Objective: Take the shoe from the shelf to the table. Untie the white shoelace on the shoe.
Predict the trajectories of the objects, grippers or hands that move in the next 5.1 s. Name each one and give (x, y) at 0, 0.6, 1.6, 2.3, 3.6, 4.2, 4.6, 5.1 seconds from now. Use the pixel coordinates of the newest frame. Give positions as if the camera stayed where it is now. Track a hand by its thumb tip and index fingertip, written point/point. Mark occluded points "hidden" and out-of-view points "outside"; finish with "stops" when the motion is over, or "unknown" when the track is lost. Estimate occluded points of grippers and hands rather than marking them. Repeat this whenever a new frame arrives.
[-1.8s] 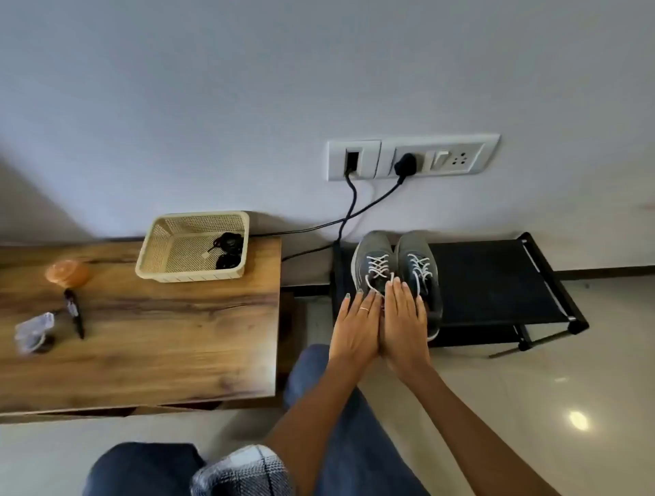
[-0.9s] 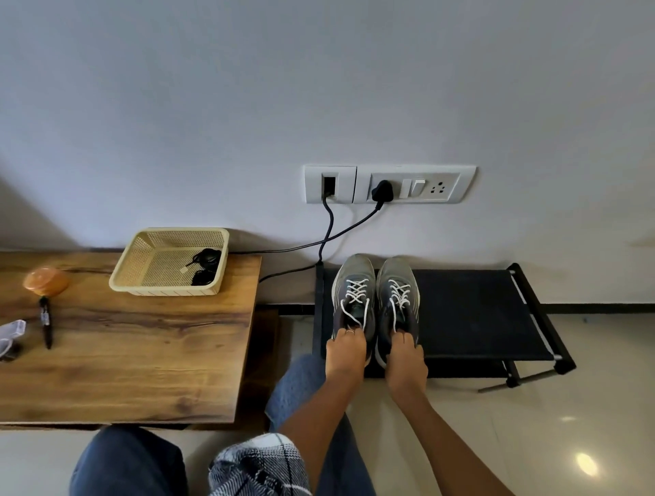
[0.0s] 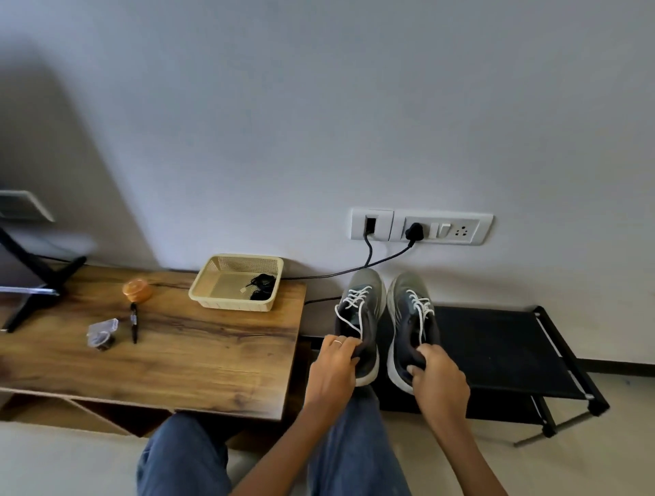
grey sneaker with white laces: (358, 322) (202, 347) (153, 360) stops
grey sneaker with white laces: (412, 326) (254, 329) (206, 353) (214, 359) (211, 353) (217, 354) (210, 352) (211, 354)
white shoelace: (421, 306) (267, 303) (210, 341) (205, 341) (217, 339) (218, 339) (210, 337) (213, 337)
left hand: (354, 355)/(360, 340) (199, 403)/(206, 380) (180, 403)/(171, 379) (203, 384)/(206, 360) (194, 344)/(202, 339) (206, 344)/(206, 335) (209, 360)/(209, 344) (207, 362)/(211, 351)
right hand: (414, 364)/(417, 360) (269, 372)/(267, 372) (227, 396)/(221, 380) (239, 359)/(233, 362) (223, 322)/(225, 323) (231, 327)/(225, 326) (206, 344)/(207, 342) (212, 339)/(216, 340)

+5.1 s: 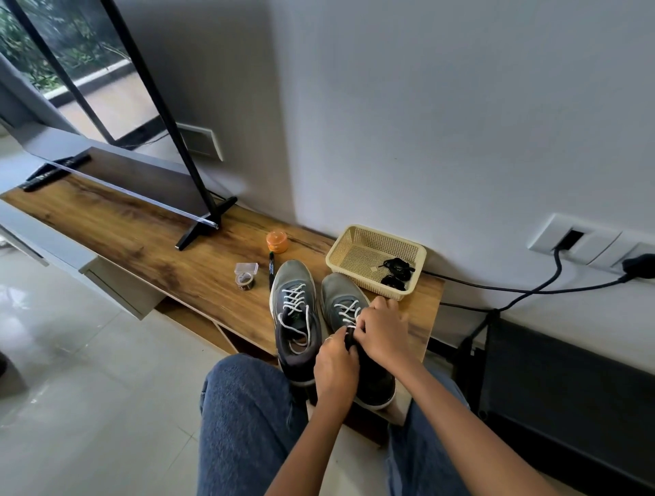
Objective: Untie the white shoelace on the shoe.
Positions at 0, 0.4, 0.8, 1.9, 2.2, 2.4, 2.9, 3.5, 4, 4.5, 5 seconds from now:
grey sneaker with white laces: (353, 335) (356, 342) (361, 344) stops
white shoelace: (349, 314) (348, 316) (356, 320) (358, 325) (357, 320) stops
left hand: (350, 344)/(354, 332) (342, 345)/(350, 332) (355, 342)/(349, 318) (340, 330)/(344, 334) (366, 353)/(362, 352) (365, 350)/(363, 349) (358, 348)/(360, 347) (355, 356)/(359, 352) (370, 362)/(362, 354) (360, 340)/(361, 335) (361, 340)/(360, 337)
right hand: (357, 321)/(358, 322) (352, 332)/(360, 340) (367, 327)/(364, 329) (377, 341)/(380, 352) (375, 341)/(379, 350) (377, 340)/(380, 349) (378, 342)/(377, 351) (379, 342)/(378, 352) (374, 342)/(378, 356) (375, 345)/(379, 355) (369, 346)/(371, 344)

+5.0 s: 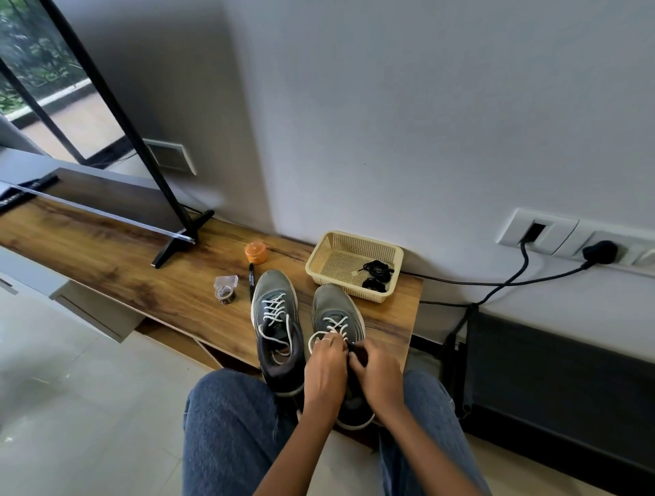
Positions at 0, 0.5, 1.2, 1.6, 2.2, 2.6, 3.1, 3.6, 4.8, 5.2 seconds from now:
white shoelace: (334, 327) (334, 327) (338, 331) (336, 331) (342, 332) (344, 333) (341, 332) (348, 333) (344, 332) (345, 329)
left hand: (342, 345)/(341, 342) (345, 345)/(343, 343) (330, 344)/(335, 348) (339, 364)/(334, 345) (349, 364)/(338, 348) (341, 366)/(338, 358) (353, 377)/(340, 359) (347, 367)/(339, 360) (349, 360)/(344, 345) (351, 358)/(345, 353)
right hand: (350, 350)/(353, 349) (351, 349)/(352, 343) (358, 347)/(354, 343) (352, 348)/(343, 341) (349, 346)/(353, 349) (360, 341)/(362, 345) (355, 351)/(346, 340) (384, 329)/(382, 332) (367, 337)/(367, 330) (357, 350)/(360, 350)

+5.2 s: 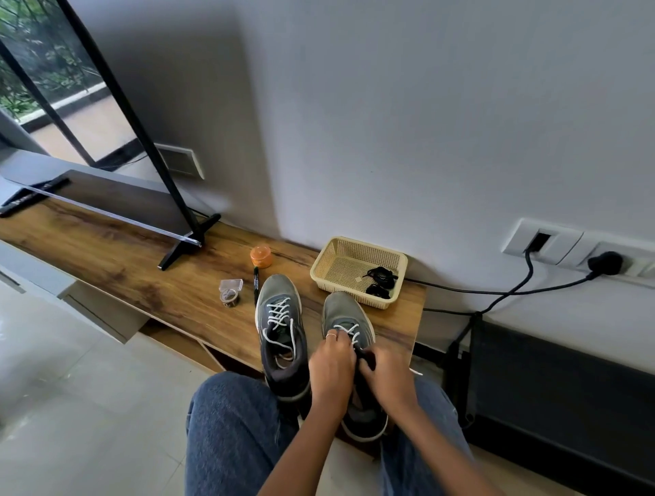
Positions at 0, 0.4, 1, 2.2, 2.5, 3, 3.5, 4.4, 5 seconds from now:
left hand: (354, 364)/(349, 358) (341, 342)/(339, 345) (340, 357)/(338, 352) (337, 359)/(338, 354) (338, 360)/(339, 354) (336, 359)/(336, 357) (336, 359)/(337, 357) (340, 357)/(336, 349) (336, 356)/(335, 356)
right hand: (360, 355)/(364, 356) (366, 355)/(365, 354) (349, 359)/(348, 355) (351, 365)/(353, 362) (349, 360)/(352, 356) (377, 344)/(377, 340) (352, 366)/(352, 363) (350, 360)/(350, 354) (343, 352)/(344, 345)

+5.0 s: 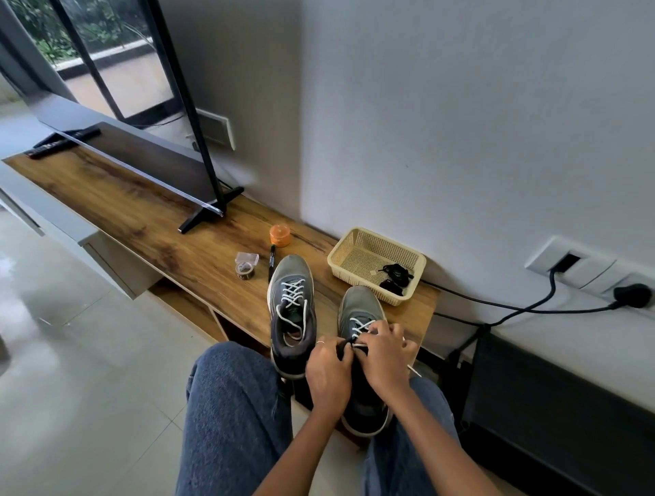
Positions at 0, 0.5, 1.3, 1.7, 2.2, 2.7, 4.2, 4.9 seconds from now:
white shoelace: (361, 330) (365, 332) (369, 334) (366, 334) (376, 334) (368, 331) (364, 332) (362, 332)
left hand: (346, 342)/(344, 342) (353, 343)/(348, 338) (365, 341)/(362, 340) (341, 326)/(343, 330) (365, 342)/(367, 339) (366, 338)/(367, 335) (365, 350)/(365, 349) (339, 328)/(334, 310)
right hand: (353, 340)/(354, 333) (369, 349)/(371, 355) (367, 355)/(371, 349) (376, 357)/(375, 355) (416, 346)/(405, 355) (372, 352)/(372, 349) (381, 350)/(376, 339) (380, 353)/(380, 335)

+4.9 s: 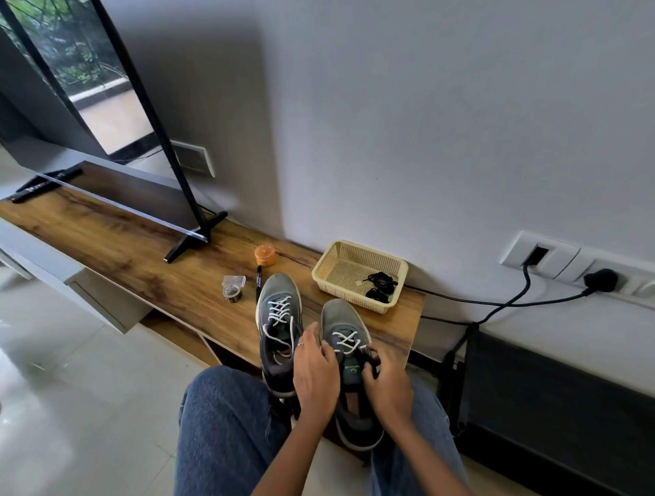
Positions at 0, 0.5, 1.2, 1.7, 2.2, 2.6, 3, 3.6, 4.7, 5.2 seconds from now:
left hand: (324, 341)/(318, 323) (341, 370)/(330, 346) (335, 371)/(327, 346) (334, 371)/(328, 345) (335, 370)/(329, 346) (335, 371)/(330, 345) (335, 372)/(327, 347) (338, 367)/(332, 346) (330, 339)/(333, 341) (360, 370)/(355, 367)
right hand: (367, 362)/(366, 343) (346, 371)/(346, 360) (368, 344)/(367, 333) (356, 353)/(356, 354) (360, 351)/(356, 339) (347, 363)/(348, 360) (375, 344)/(376, 349) (350, 353)/(350, 356) (369, 357)/(370, 368) (366, 356)/(366, 363)

